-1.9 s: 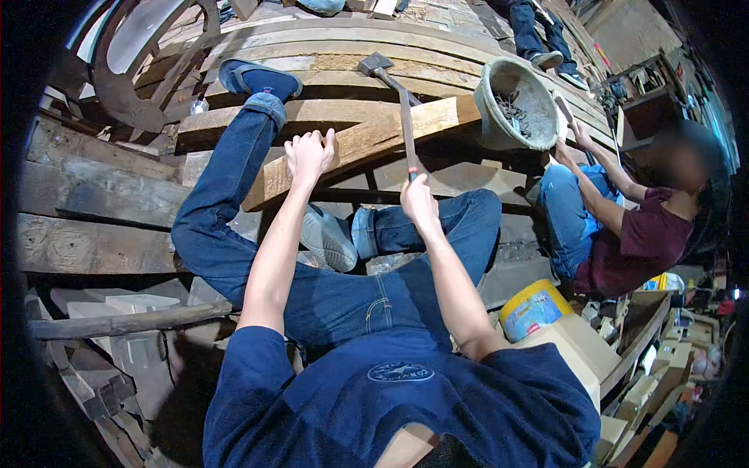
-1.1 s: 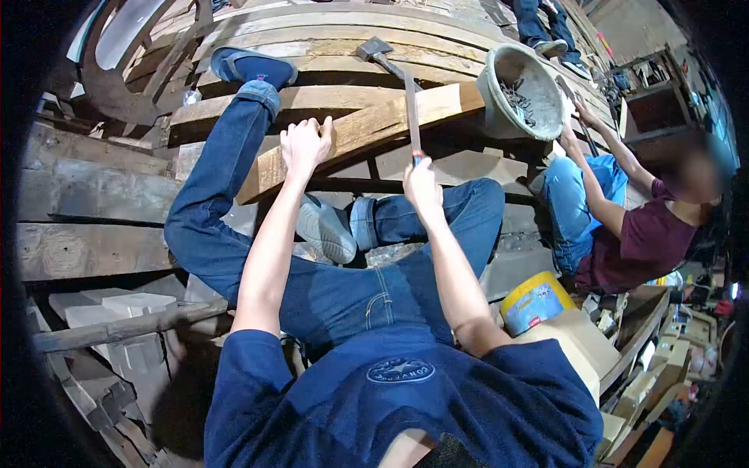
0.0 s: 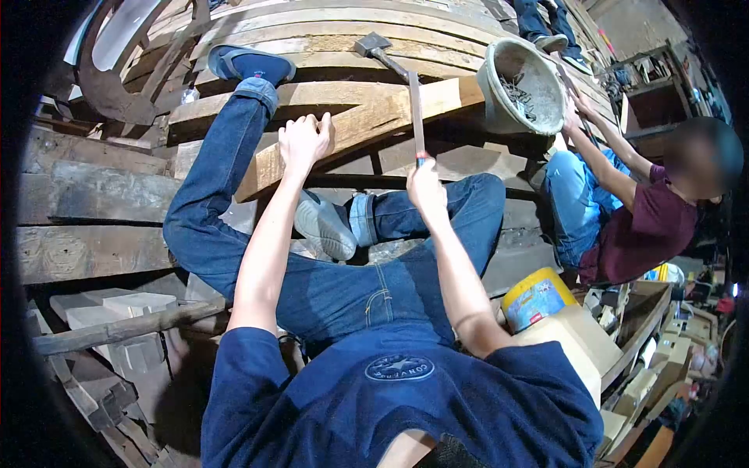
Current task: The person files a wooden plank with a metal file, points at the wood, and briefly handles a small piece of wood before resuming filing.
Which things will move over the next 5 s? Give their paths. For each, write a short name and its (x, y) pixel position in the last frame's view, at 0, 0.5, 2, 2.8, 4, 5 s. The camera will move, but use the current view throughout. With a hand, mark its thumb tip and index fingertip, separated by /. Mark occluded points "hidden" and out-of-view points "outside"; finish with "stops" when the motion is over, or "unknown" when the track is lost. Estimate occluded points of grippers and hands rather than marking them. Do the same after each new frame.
metal file with red and black handle: (418, 125) (421, 107) (407, 159) (416, 119) (420, 120) (410, 146)
right hand: (413, 167)/(426, 169) (416, 146)/(430, 150) (401, 202)/(417, 199) (411, 155)/(424, 157) (412, 160)/(425, 161) (402, 187)/(417, 187)

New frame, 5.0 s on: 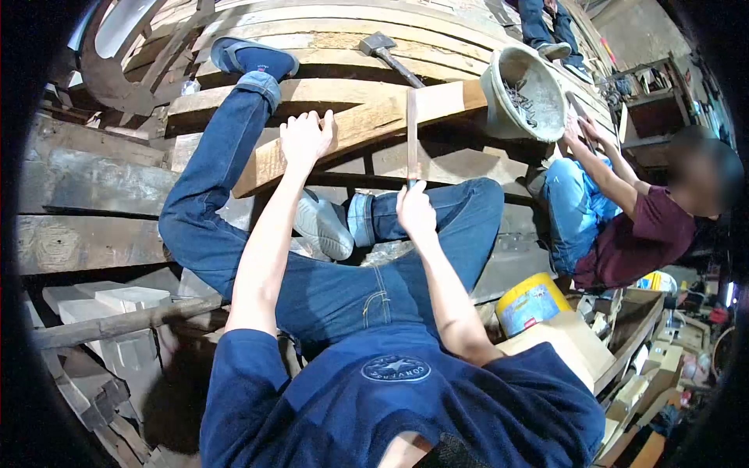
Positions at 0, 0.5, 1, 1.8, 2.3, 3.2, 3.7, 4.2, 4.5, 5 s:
metal file with red and black handle: (412, 147) (412, 120) (409, 125) (408, 137) (405, 118) (402, 138) (401, 154) (399, 155) (400, 103) (400, 109)
right hand: (402, 188)/(417, 189) (404, 156)/(407, 150) (407, 155)/(423, 133) (402, 167)/(419, 140) (399, 151)/(412, 125) (394, 173)/(407, 145) (392, 187)/(407, 158) (393, 193)/(405, 164) (392, 135)/(407, 108) (391, 142)/(405, 115)

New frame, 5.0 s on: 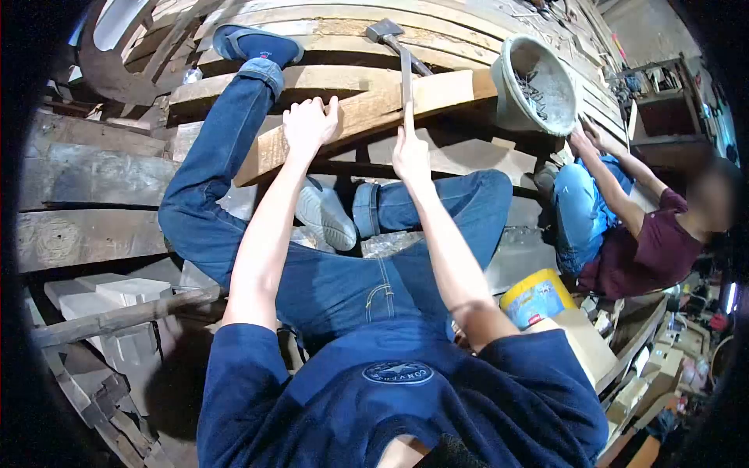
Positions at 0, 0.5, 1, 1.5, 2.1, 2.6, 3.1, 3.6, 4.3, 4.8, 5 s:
metal file with red and black handle: (407, 97) (400, 108) (401, 115) (400, 132) (404, 131) (407, 145) (403, 145) (402, 144) (407, 140) (411, 146) (412, 94)
right hand: (398, 131)/(413, 103) (392, 144)/(405, 116) (393, 152)/(408, 122) (391, 166)/(407, 138) (397, 172)/(412, 139) (400, 190)/(415, 152) (397, 191)/(411, 150) (401, 194)/(412, 154) (406, 185)/(417, 147) (408, 190)/(419, 155) (406, 135)/(421, 100)

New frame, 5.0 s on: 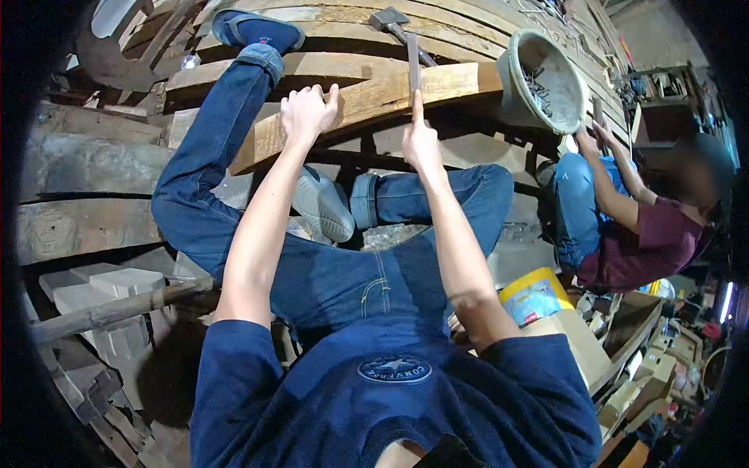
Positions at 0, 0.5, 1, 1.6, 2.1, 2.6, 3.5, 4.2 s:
metal file with red and black handle: (415, 84) (420, 100) (408, 121) (403, 103) (407, 122) (401, 133) (391, 85) (389, 96)
right hand: (408, 126)/(425, 90) (413, 140)/(426, 102) (401, 166)/(415, 127) (397, 149)/(412, 110) (399, 167)/(417, 129) (397, 182)/(411, 142) (392, 132)/(402, 91) (393, 147)/(398, 103)

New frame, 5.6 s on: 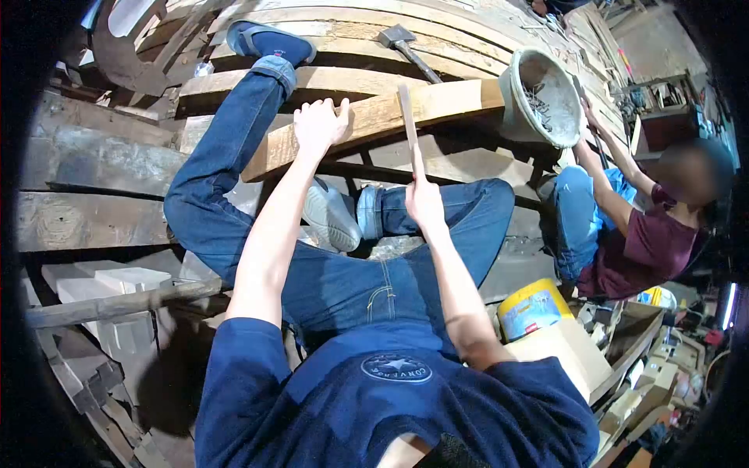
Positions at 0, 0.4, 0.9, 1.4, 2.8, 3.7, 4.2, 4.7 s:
metal file with red and black handle: (412, 139) (416, 141) (413, 122) (416, 100) (409, 155) (411, 116) (408, 140) (407, 159)
right hand: (413, 187)/(422, 148) (413, 185)/(425, 149) (411, 168)/(421, 131) (414, 142)/(426, 106) (404, 202)/(418, 163) (406, 162)/(419, 122) (405, 191)/(417, 148) (406, 211)/(414, 169)

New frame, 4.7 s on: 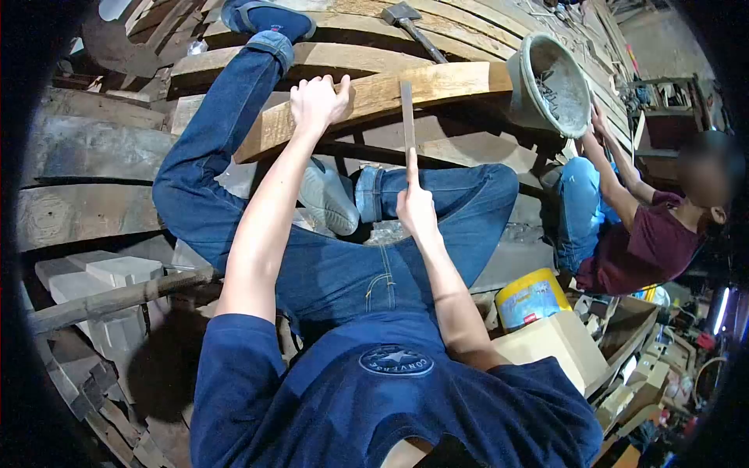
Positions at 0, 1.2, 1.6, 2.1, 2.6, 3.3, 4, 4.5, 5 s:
metal file with red and black handle: (410, 140) (411, 130) (410, 106) (411, 80) (413, 76) (426, 85) (426, 110) (421, 98) (415, 77)
right hand: (408, 195)/(417, 151) (409, 181)/(422, 137) (407, 156)/(420, 115) (408, 129)/(420, 88) (407, 124)/(423, 86) (418, 130)/(436, 92) (416, 159)/(434, 119) (416, 147)/(430, 106) (411, 124)/(423, 85)

